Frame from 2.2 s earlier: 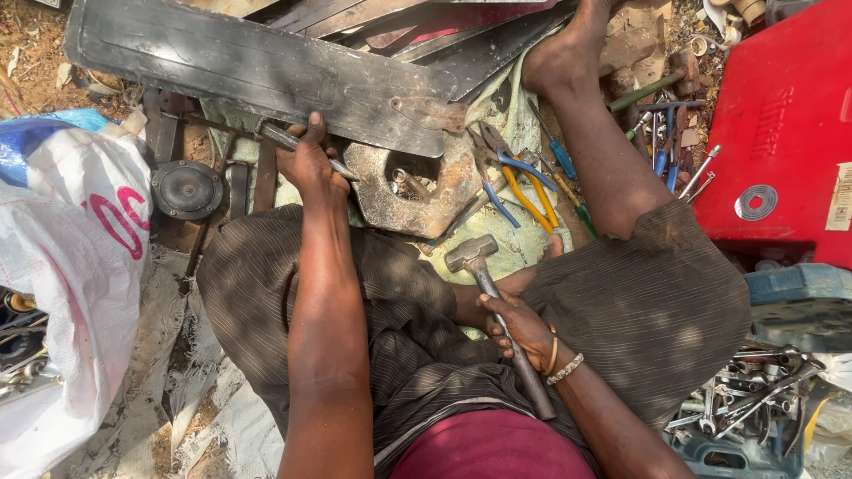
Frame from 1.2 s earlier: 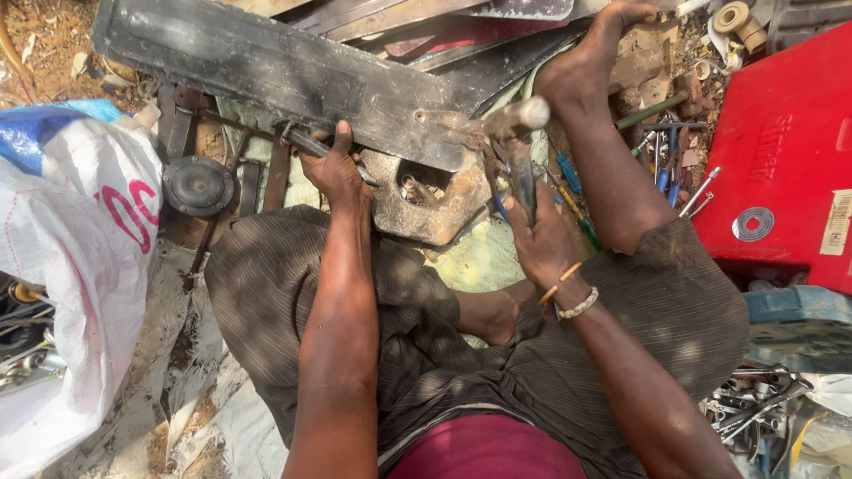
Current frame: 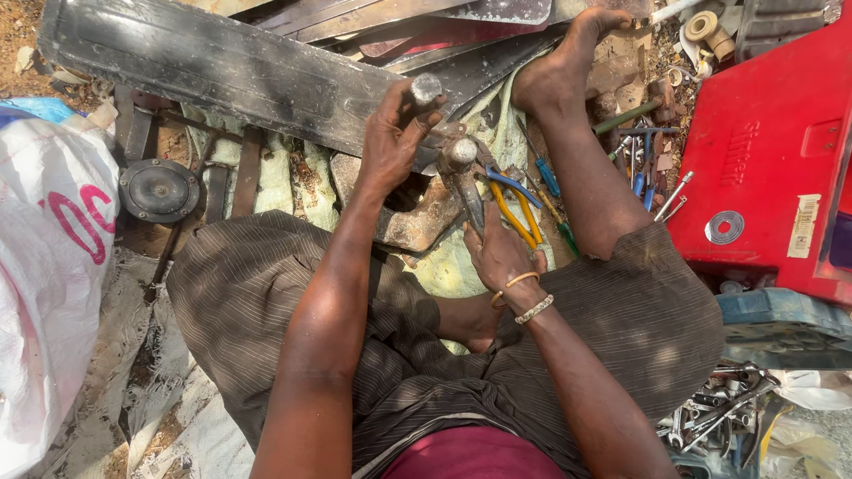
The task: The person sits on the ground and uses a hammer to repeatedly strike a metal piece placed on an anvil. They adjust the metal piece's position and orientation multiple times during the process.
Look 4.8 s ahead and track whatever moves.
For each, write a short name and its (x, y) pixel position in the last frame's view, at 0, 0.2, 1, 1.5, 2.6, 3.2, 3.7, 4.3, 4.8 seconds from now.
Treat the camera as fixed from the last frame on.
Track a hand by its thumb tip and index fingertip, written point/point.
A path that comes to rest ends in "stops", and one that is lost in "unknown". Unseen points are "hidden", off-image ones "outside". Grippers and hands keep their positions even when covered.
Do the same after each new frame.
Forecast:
dark grey metal fan blade: (246, 73) (247, 72) (250, 73) (265, 85) (270, 92) (267, 93) (250, 65) (259, 60) (249, 57)
steel hammer: (470, 200) (471, 198) (598, 141) (548, 165) (486, 315) (483, 310) (797, 268) (734, 161) (496, 282)
steel punch: (422, 104) (421, 101) (438, 107) (442, 123) (384, 99) (403, 100) (449, 108) (448, 113) (393, 87)
rusty metal bracket: (446, 136) (446, 134) (451, 133) (453, 143) (441, 123) (444, 119) (452, 131) (453, 132) (434, 117)
left hand: (438, 116)/(431, 86) (433, 111)/(427, 85) (437, 118)/(443, 92) (437, 121)/(446, 75) (395, 92)/(389, 79) (415, 102)/(412, 84) (443, 122)/(450, 84) (443, 123)/(446, 94) (408, 89)/(406, 83)
right hand: (468, 230)/(488, 206) (467, 228)/(487, 206) (536, 186)/(543, 179) (545, 161)/(566, 134) (474, 305)/(479, 305) (469, 303)/(478, 307) (543, 71)/(561, 61) (585, 75)/(604, 65) (480, 285)/(487, 288)

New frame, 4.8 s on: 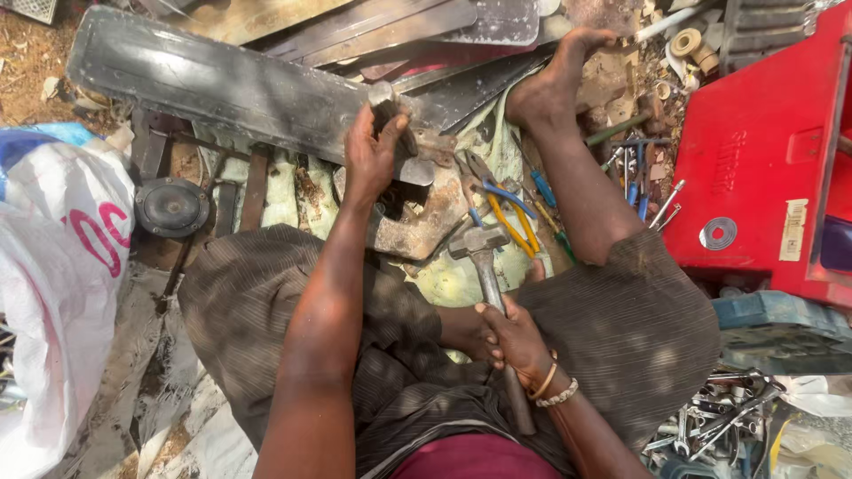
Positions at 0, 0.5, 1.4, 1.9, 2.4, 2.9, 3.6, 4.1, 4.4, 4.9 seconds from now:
dark grey metal fan blade: (253, 93) (260, 100) (270, 105) (257, 107) (249, 109) (272, 101) (281, 111) (301, 146) (310, 147) (311, 189)
steel hammer: (495, 306) (480, 325) (595, 183) (543, 192) (508, 219) (482, 323) (497, 338) stops
steel punch: (391, 117) (378, 118) (424, 133) (424, 151) (401, 137) (220, 158) (235, 185) (235, 185) hidden hidden
rusty metal bracket: (431, 144) (433, 139) (449, 164) (439, 168) (429, 162) (420, 135) (462, 154) (464, 180) (465, 198) (458, 189)
left hand: (406, 119)/(404, 113) (382, 111)/(378, 95) (427, 148)/(436, 122) (435, 143)/(436, 126) (421, 130)/(416, 127) (247, 130)/(230, 133) (239, 145)/(268, 134) (289, 147)/(290, 148) (306, 145)/(236, 120) (441, 203)/(426, 177)
right hand: (480, 308)/(487, 310) (467, 319)/(470, 327) (556, 229)/(564, 211) (532, 229)/(549, 186) (496, 246)/(504, 222) (465, 335)/(474, 331) (455, 159)/(465, 147) (474, 225)/(471, 209) (485, 216)/(488, 210) (533, 208)/(546, 179)

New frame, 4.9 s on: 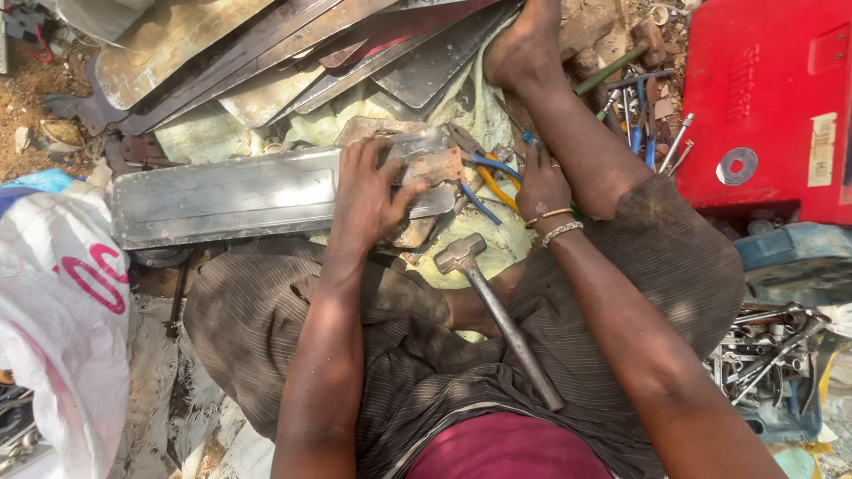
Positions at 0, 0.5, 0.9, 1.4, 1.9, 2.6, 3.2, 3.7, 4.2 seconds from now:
dark grey metal fan blade: (282, 193) (287, 185) (284, 187) (281, 182) (279, 180) (278, 175) stops
blue-handled pliers: (479, 170) (479, 170) (479, 170) (475, 144) (580, 69) (416, 81) (411, 92) (430, 81) (481, 228)
blue-handled screwdriver: (528, 138) (528, 140) (531, 144) (527, 159) (524, 169) stops
rusty metal bracket: (434, 166) (435, 165) (435, 168) (434, 159) (437, 165) (439, 165) (441, 165) (447, 167) (440, 200)
left hand: (419, 184)/(399, 159) (417, 196)/(398, 181) (423, 194)/(402, 175) (414, 185)/(399, 172) (414, 187)/(404, 168) (412, 188)/(408, 169) (414, 189)/(409, 171) (432, 229)/(385, 134) (425, 230)/(388, 134)
right hand: (525, 170)/(533, 137) (527, 163)/(542, 130) (541, 153)/(548, 140) (491, 171)/(495, 170) (622, 11)/(580, 47) (409, 45)/(410, 61) (418, 43)/(401, 15) (412, 24)/(423, 56) (566, 68)/(542, 71)

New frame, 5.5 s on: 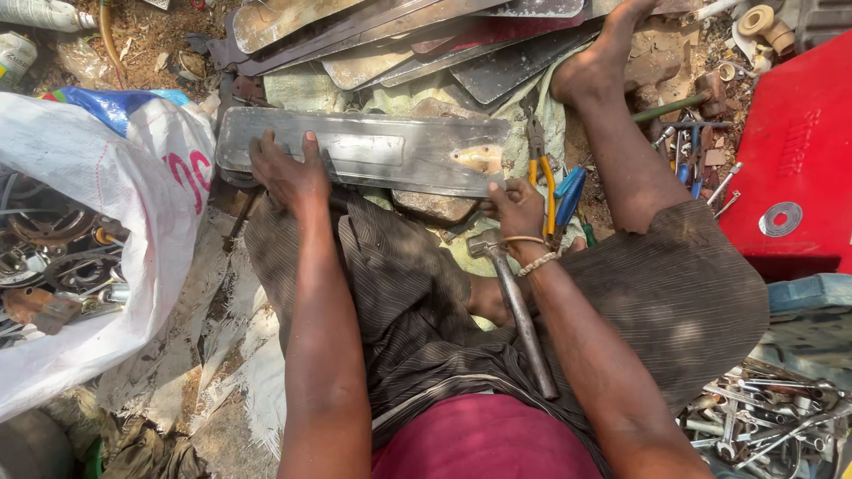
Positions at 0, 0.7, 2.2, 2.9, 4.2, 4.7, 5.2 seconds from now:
dark grey metal fan blade: (362, 150) (466, 167) (361, 148) (365, 162) outside hidden hidden
steel hammer: (516, 306) (516, 306) (519, 302) (440, 173) (529, 282) (506, 291) (509, 287)
left hand: (311, 137)/(269, 133) (345, 165)/(320, 148) (312, 138)/(308, 167) (317, 151)/(306, 181) outside (361, 126)/(358, 121) (482, 149)/(476, 155)
right hand: (488, 182)/(495, 184) (636, 162)/(605, 158) (505, 311)/(508, 303) (449, 215)/(454, 202) (524, 316)/(527, 311) (492, 311)/(496, 303) (494, 295)/(499, 290)

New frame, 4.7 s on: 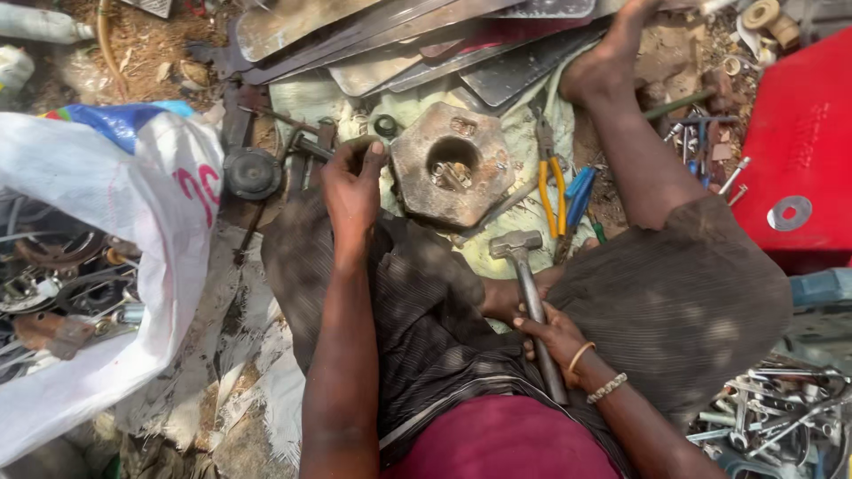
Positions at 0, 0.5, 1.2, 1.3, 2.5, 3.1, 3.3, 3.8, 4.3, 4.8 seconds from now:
steel hammer: (532, 303) (535, 299) (553, 309) (557, 326) (526, 292) (541, 319) (531, 311) (620, 233) (505, 225) (515, 246)
stained cream fan blade: (300, 23) (300, 23) (300, 23) (300, 23) outside (401, 175) (392, 169) (362, 172) (346, 171) (362, 172)
left hand: (385, 147)/(382, 141) (506, 160)/(500, 166) outside outside (320, 103)/(324, 102) (352, 169)/(352, 171) (378, 172)/(374, 176) (378, 175)/(357, 168) (382, 178)/(357, 167) (382, 173)/(363, 176)
right hand: (520, 327)/(522, 317) (522, 311)/(526, 305) (542, 217)/(555, 209) (619, 81)/(653, 70) (488, 78)/(492, 60) (529, 262)/(566, 237) (517, 333)/(536, 305) (573, 292)/(597, 257) (504, 287)/(514, 263) (511, 279)/(524, 273)

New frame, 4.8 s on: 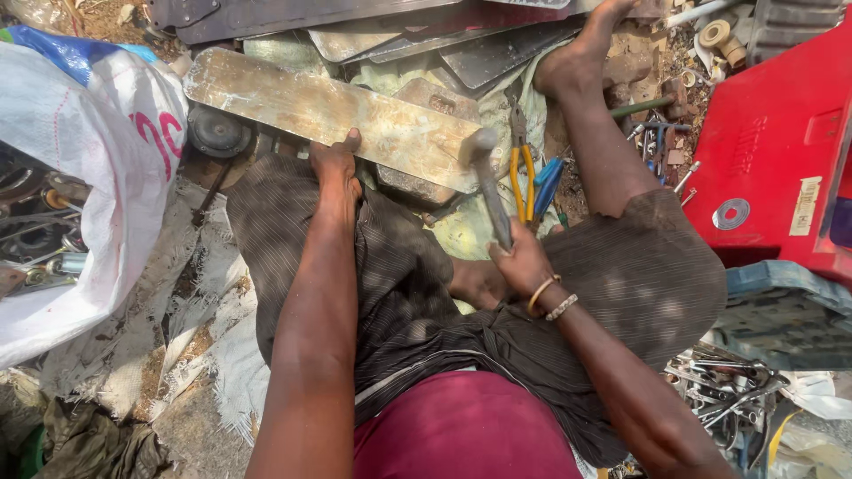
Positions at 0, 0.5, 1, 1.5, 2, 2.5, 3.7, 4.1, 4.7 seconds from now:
steel hammer: (493, 197) (639, 162) (568, 162) (492, 183) (551, 155) (549, 213) (492, 194) (735, 156) (523, 229)
stained cream fan blade: (335, 120) (333, 114) (332, 122) (335, 117) (328, 127) (355, 119) (348, 120) (356, 125) (343, 119)
left hand: (352, 130)/(330, 134) (353, 132)/(328, 132) (364, 139)/(323, 133) (361, 139)/(328, 146) (359, 142)/(320, 147) (351, 142)/(317, 147) (349, 137)/(316, 139) (348, 133)/(313, 136) (352, 134)/(336, 133)
right hand: (483, 235)/(496, 229) (566, 172)/(578, 184) (528, 228)/(542, 223) (481, 244)/(495, 237) (515, 181)/(532, 164) (511, 249)/(524, 251) (471, 250)/(486, 246) (585, 166)/(600, 183) (497, 246)/(510, 248)

